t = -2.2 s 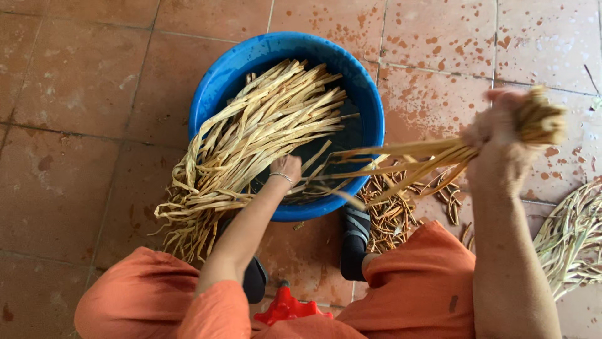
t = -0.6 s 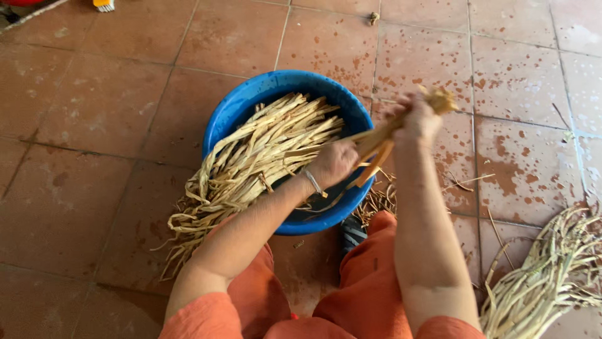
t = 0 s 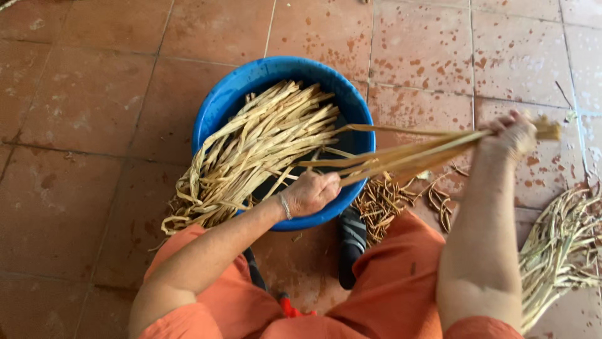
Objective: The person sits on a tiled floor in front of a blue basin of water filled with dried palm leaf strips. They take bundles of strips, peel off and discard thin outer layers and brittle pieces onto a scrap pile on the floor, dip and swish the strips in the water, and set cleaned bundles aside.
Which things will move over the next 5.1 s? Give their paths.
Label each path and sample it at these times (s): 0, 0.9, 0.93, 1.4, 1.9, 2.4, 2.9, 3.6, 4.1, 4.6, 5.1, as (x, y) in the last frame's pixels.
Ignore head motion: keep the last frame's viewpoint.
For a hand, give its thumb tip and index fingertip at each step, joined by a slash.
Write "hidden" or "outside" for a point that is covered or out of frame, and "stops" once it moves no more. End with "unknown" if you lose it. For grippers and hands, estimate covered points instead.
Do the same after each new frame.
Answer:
thick bundle of palm leaf strips: (414, 156) (403, 163) (397, 164) (382, 171) (344, 164) (342, 160) (326, 167) (375, 141) (430, 155) (370, 181) (371, 178)
left hand: (338, 187)/(335, 188) (291, 152)/(293, 151) (293, 150)/(294, 149) (297, 131)/(294, 128) (314, 153)/(314, 154) (319, 146)/(320, 127) (322, 126)/(328, 134) (329, 175)/(325, 184) (288, 202)/(289, 201) (289, 156)/(290, 152) (296, 138)/(298, 137)
right hand: (525, 116)/(518, 120) (446, 117)/(438, 122) (431, 118)/(424, 122) (396, 115)/(402, 116) (354, 104)/(348, 107) (338, 112)/(342, 101) (330, 102)/(326, 103) (449, 90)/(446, 91) (550, 119)/(543, 119) (364, 129)/(361, 127) (371, 123)/(374, 120)

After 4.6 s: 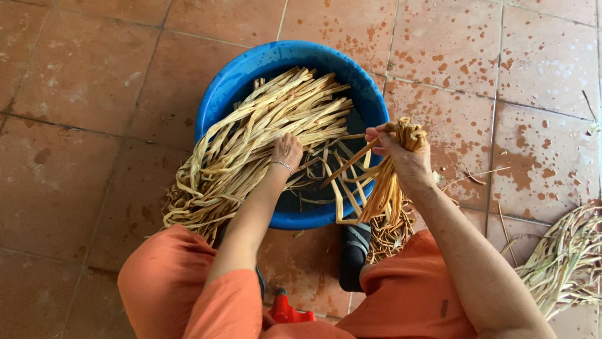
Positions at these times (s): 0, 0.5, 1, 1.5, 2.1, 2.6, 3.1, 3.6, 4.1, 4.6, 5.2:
thick bundle of palm leaf strips: (384, 186) (384, 181) (373, 172) (353, 168) (436, 155) (397, 169) (380, 186) (378, 170) (357, 179) (406, 150) (443, 169)
left hand: (296, 147)/(297, 143) (306, 129)/(307, 129) (337, 154)/(340, 151) (347, 130)/(352, 141) (299, 179)/(297, 184) (284, 163)/(287, 162) (303, 133)/(301, 133) (333, 145)/(333, 148) (354, 126)/(359, 133) (345, 157)/(343, 170) (295, 191)/(288, 196)
right hand: (383, 130)/(379, 127) (390, 122)/(394, 119) (388, 104)/(387, 101) (377, 102)/(374, 102) (557, 118)/(560, 122) (411, 115)/(411, 119) (372, 131)/(370, 135) (391, 108)/(391, 109) (361, 115)/(360, 109) (474, 88)/(477, 87) (584, 141)/(588, 142)

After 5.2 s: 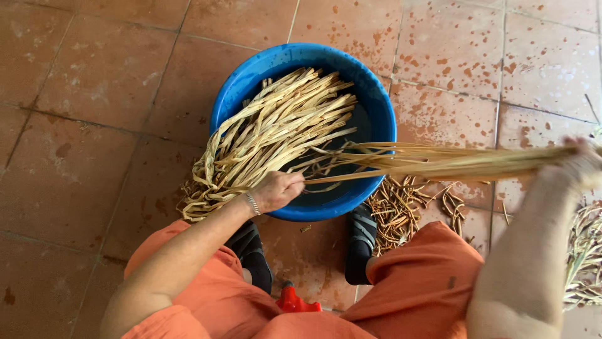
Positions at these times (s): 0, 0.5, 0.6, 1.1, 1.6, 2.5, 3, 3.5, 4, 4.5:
thick bundle of palm leaf strips: (447, 164) (445, 153) (436, 157) (392, 174) (392, 149) (377, 144) (404, 143) (446, 164) (460, 177) (464, 129)
left hand: (304, 184)/(297, 189) (294, 179)/(297, 174) (300, 163)/(301, 159) (312, 130)/(310, 129) (337, 149)/(334, 139) (368, 122)/(372, 131) (366, 146)/(364, 158) (346, 190)/(341, 195) (291, 199)/(285, 203) (352, 199)/(347, 123)
right hand: (585, 139)/(589, 140) (550, 115)/(552, 113) (497, 111)/(499, 110) (395, 117)/(397, 115) (417, 88)/(416, 87) (403, 82)/(405, 79) (456, 81)/(461, 79) (548, 128)/(557, 128) outside outside/(589, 71)

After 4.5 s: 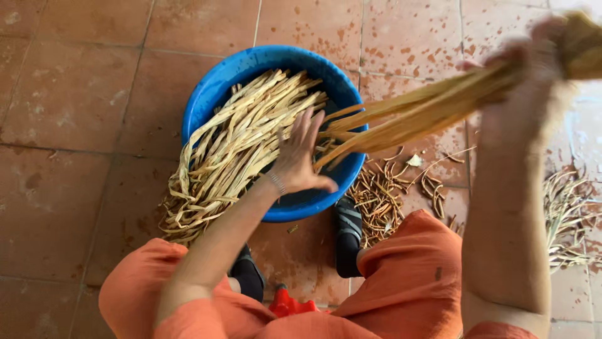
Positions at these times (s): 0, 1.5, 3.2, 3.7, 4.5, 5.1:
thick bundle of palm leaf strips: (423, 111) (314, 175) (430, 76) (390, 145) outside (552, 301)
left hand: (331, 193)/(316, 120) (267, 193)/(268, 192) (315, 109)/(306, 100) (287, 94)/(294, 86) (539, 178)/(591, 170) (373, 144)/(385, 135)
right hand: (547, 31)/(524, 43) (329, 127)/(334, 122) (598, 51)/(571, 61) (527, 178)/(508, 172) outside outside/(482, 332)

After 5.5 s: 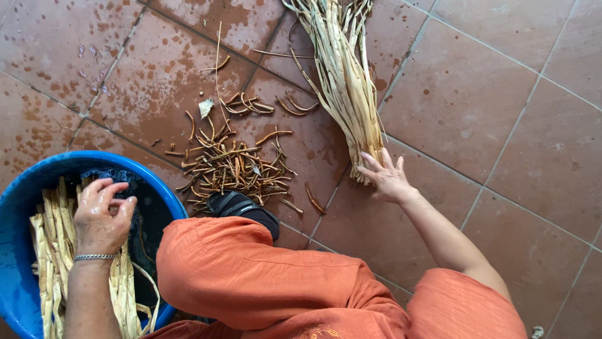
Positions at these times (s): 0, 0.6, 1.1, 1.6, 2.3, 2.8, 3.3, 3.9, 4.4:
thick bundle of palm leaf strips: (356, 85) (358, 71) (367, 84) (335, 51) stops
thin bunch of palm leaf strips: hidden hidden hidden hidden hidden (120, 220) (80, 203) (126, 155) (147, 162)
left hand: (133, 200)/(126, 187) (132, 221)/(125, 207) (132, 227)/(125, 216) (132, 247)/(122, 238) (172, 244)/(148, 239) (139, 230)/(129, 226) (75, 193)/(88, 185) (113, 172)/(126, 172) (138, 210)/(144, 214)
right hand: (374, 192)/(361, 168) (374, 136)/(391, 108) (373, 147)/(402, 110) (374, 141)/(386, 117) (197, 140)/(194, 130) (93, 203)/(107, 199) (43, 197)/(60, 206) (65, 75)/(66, 83) (94, 34)/(95, 51)

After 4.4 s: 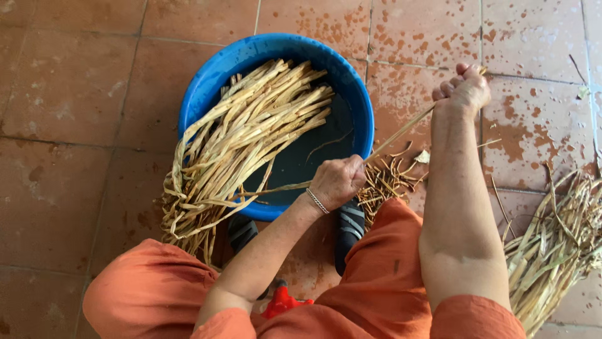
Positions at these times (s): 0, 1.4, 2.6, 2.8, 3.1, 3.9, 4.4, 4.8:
thin bunch of palm leaf strips: (386, 144) (358, 145) (357, 152) (350, 156) (385, 119) (395, 150) (413, 162) (411, 170)
left hand: (361, 166)/(354, 169) (285, 144)/(286, 132) (365, 93)/(368, 106) (367, 100)/(370, 117) (381, 127)/(382, 139) (369, 176)/(364, 174) (340, 198)/(333, 202) (300, 200)/(295, 202)
right hand: (478, 64)/(464, 69) (426, 85)/(413, 88) (371, 83)/(356, 88) (375, 78)/(357, 92) (419, 61)/(408, 70) (478, 75)/(475, 78) (553, 104)/(546, 102) (585, 117)/(572, 113)

